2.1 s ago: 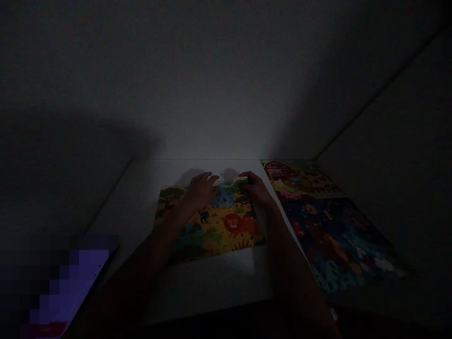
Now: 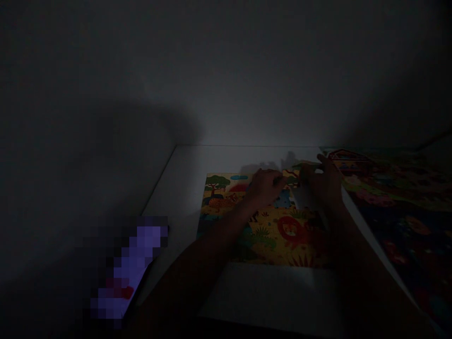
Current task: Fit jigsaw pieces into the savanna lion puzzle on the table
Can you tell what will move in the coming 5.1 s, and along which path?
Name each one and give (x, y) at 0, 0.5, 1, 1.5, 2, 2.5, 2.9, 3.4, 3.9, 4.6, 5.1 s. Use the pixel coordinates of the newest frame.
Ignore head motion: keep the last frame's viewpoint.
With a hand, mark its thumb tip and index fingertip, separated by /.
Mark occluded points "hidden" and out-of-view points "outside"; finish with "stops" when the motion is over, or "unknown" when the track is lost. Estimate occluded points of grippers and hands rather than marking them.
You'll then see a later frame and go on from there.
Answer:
yellow and green branch jigsaw piece: (290, 177) (292, 179) (300, 172) (305, 173) hidden hidden hidden hidden hidden hidden hidden
pale yellow and blue jigsaw piece: hidden hidden hidden hidden (275, 182) (275, 182) (274, 178) (281, 179) (280, 178) (288, 176) (301, 166)
left hand: (286, 179)/(285, 183) (286, 179)/(285, 179) (288, 190)/(287, 175) (284, 187)/(290, 175) (275, 188)/(271, 170) (272, 190)/(266, 174) (272, 190)/(267, 174) (272, 190)/(268, 175) (278, 194)/(268, 175) (276, 193)/(268, 174) (274, 192)/(267, 174)
right hand: (303, 165)/(315, 157) (288, 178)/(289, 177) (306, 169)/(309, 163) (301, 171)/(303, 167) (283, 180)/(277, 171) (274, 182)/(278, 175) (274, 180)/(279, 173) (284, 180)/(284, 171) (284, 175)/(280, 170) (293, 167)/(291, 163) (308, 166)/(310, 161)

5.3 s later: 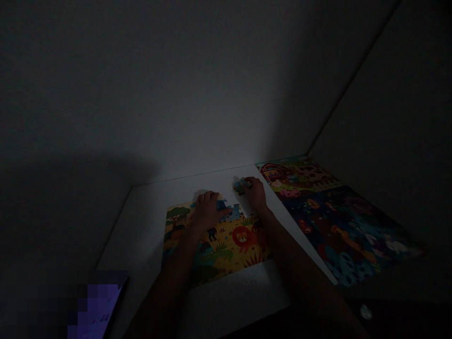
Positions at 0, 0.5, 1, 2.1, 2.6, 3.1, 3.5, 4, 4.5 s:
cream-edged blue jigsaw piece: (221, 203) (221, 203) (220, 200) (218, 198) (218, 200) (227, 189) (240, 182) (233, 188) (239, 186)
left hand: (227, 209)/(219, 195) (224, 207)/(218, 194) (223, 209)/(220, 193) (220, 200)/(220, 192) (220, 199)/(220, 193) (229, 187)/(230, 179) (242, 179)/(244, 173) (227, 186)/(231, 181) (235, 184)/(237, 176)
right hand: (243, 185)/(243, 181) (234, 195)/(229, 194) (232, 200)/(226, 196) (231, 201)/(226, 201) (221, 214)/(224, 204) (220, 213)/(224, 207) (219, 213)/(223, 207) (218, 219)/(222, 207) (221, 219)/(222, 208)

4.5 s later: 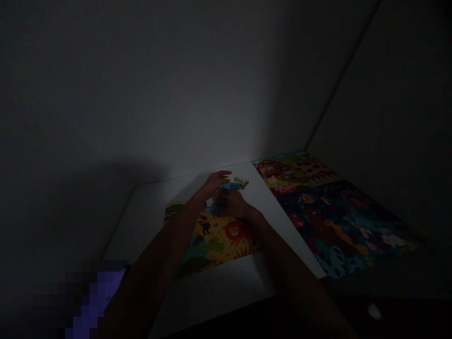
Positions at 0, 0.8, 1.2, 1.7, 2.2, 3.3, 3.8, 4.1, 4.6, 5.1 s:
blue elephant jigsaw piece: hidden hidden (216, 210) (216, 210) (216, 210) (222, 208) (224, 208) (226, 207) (227, 194) (238, 181)
left hand: (229, 181)/(231, 173) (215, 184)/(220, 181) (186, 202)/(193, 197) (181, 207)/(186, 202) (182, 204)/(185, 203) (182, 204)/(184, 203) (182, 204)/(184, 202) (203, 211)/(207, 208) (223, 231)/(228, 228) (215, 219)/(220, 214)
right hand: (216, 215)/(216, 204) (217, 215)/(216, 205) (219, 213)/(216, 204) (223, 209)/(222, 199) (233, 213)/(233, 203) (229, 209)/(228, 202) (226, 204)/(226, 199) (224, 201)/(225, 199) (228, 194)/(231, 189) (243, 180)/(249, 178)

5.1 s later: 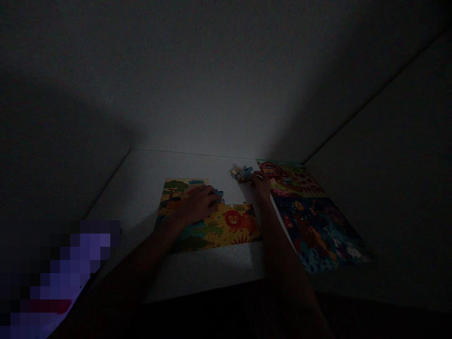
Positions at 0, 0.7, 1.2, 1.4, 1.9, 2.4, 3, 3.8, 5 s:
cloud and red sun jigsaw piece: (198, 184) (198, 184) (198, 184) (198, 184) (198, 184) (198, 180) (201, 179) (225, 165) (239, 174)
left hand: (217, 203)/(221, 200) (204, 190)/(207, 186) (202, 188)/(202, 180) (203, 188)/(203, 180) (202, 186)/(204, 177) (203, 187)/(203, 175) (204, 182)/(207, 176) (229, 164)/(229, 159) (239, 167)/(239, 167)
right hand: (251, 174)/(254, 173) (245, 176)/(247, 171) (246, 178)/(245, 172) (248, 176)/(247, 172) (244, 176)/(241, 174) (233, 185)/(228, 181) (232, 185)/(227, 182) (217, 191)/(219, 190) (215, 200)/(217, 189)

